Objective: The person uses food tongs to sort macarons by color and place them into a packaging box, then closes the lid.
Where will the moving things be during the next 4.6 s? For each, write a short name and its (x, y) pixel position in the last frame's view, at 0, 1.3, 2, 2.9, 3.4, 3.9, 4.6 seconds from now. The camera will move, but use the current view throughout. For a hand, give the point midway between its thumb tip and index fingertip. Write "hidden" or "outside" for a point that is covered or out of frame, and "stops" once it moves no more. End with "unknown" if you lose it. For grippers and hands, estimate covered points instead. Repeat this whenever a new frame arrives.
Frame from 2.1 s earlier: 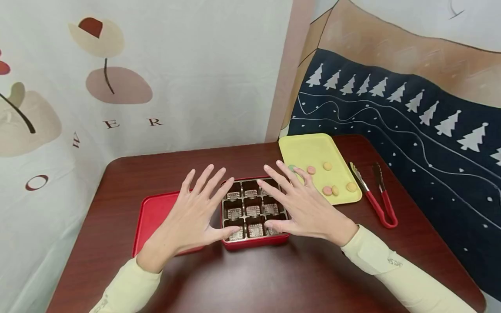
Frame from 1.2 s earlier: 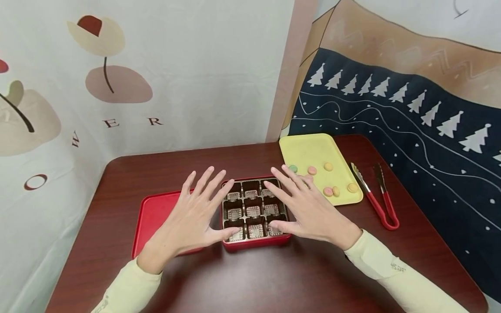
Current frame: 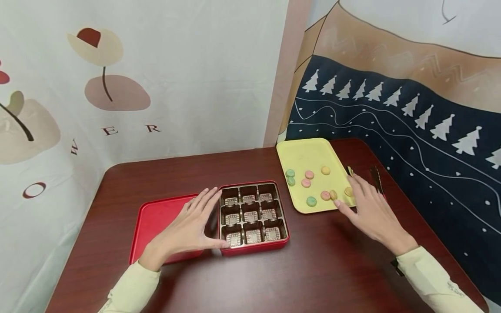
metal tongs with red handles: (371, 185) (371, 195) (377, 191) (351, 205) (348, 211) (348, 215) (345, 215)
right hand: (335, 190) (371, 202) (376, 197) (347, 210) (342, 214) (340, 219) (337, 218)

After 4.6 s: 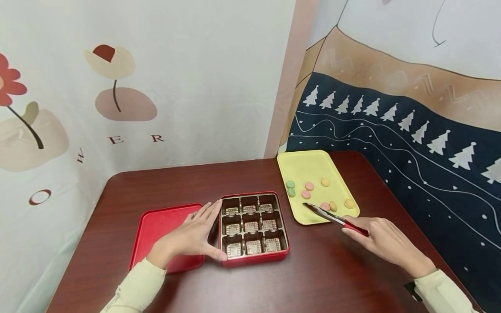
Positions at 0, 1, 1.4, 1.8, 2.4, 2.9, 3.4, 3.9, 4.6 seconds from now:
metal tongs with red handles: (344, 223) (309, 244) (309, 248) (308, 250) (315, 236) (330, 215) (335, 212) stops
green macaron: (308, 207) (271, 234) (271, 238) (271, 242) (275, 244) stops
right hand: (337, 228) (303, 247) (302, 253) (302, 254) (309, 241) (325, 219) (330, 219) (327, 217) (327, 215)

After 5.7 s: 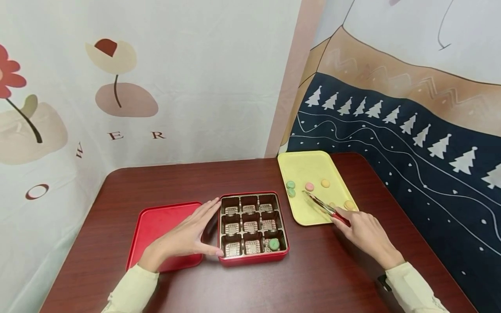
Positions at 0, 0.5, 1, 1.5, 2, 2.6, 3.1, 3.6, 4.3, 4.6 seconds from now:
metal tongs with red handles: (333, 213) (325, 214) (318, 217) (309, 223) (303, 229) (301, 233) (305, 224) (313, 215) (322, 209) (322, 209)
pink macaron: (308, 194) (296, 195) (286, 197) (276, 205) (267, 215) (266, 220) (269, 224) stops
right hand: (326, 216) (318, 216) (311, 220) (302, 228) (296, 235) (293, 237) (298, 228) (306, 219) (316, 216) (315, 217)

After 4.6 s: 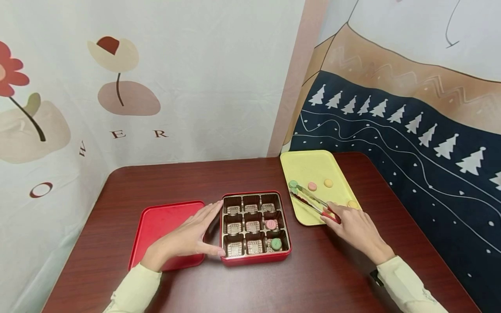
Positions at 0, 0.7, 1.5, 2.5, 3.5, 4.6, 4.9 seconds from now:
metal tongs with red handles: (325, 210) (324, 210) (326, 210) (306, 222) (289, 249) (289, 251) (304, 227)
green macaron: (294, 191) (295, 191) (300, 192) (271, 203) (252, 237) (253, 248) (253, 248)
right hand: (318, 218) (318, 216) (319, 214) (300, 226) (282, 256) (285, 255) (297, 232)

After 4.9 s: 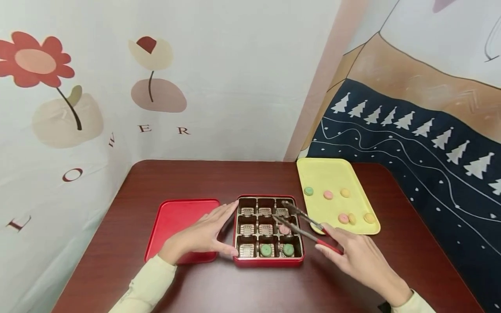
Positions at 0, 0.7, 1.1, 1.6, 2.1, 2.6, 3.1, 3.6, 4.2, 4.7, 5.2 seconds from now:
metal tongs with red handles: (319, 235) (337, 212) (337, 210) (336, 210) (335, 210) (335, 211) (315, 221) (293, 241) (284, 255) (286, 254) (311, 228)
green macaron: (308, 190) (308, 190) (308, 190) (308, 190) (311, 191) (310, 192) (282, 200) (255, 224) (247, 243) (248, 254) (248, 254)
right hand: (312, 239) (328, 215) (330, 213) (330, 211) (329, 213) (328, 215) (308, 226) (286, 244) (276, 258) (278, 257) (306, 231)

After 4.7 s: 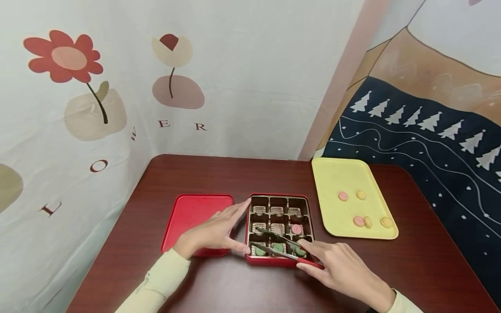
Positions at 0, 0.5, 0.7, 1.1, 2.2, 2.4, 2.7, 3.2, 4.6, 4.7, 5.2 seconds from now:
metal tongs with red handles: (299, 253) (325, 229) (340, 222) (363, 217) (364, 217) (365, 216) (362, 216) (333, 226) (311, 242) (311, 242) (320, 238)
pink macaron: (343, 196) (343, 196) (343, 196) (343, 196) (344, 195) (344, 195) (338, 193) (300, 203) (275, 223) (276, 228) (277, 229)
right hand: (290, 255) (319, 232) (334, 224) (357, 221) (358, 219) (357, 220) (354, 219) (326, 232) (304, 246) (305, 246) (314, 243)

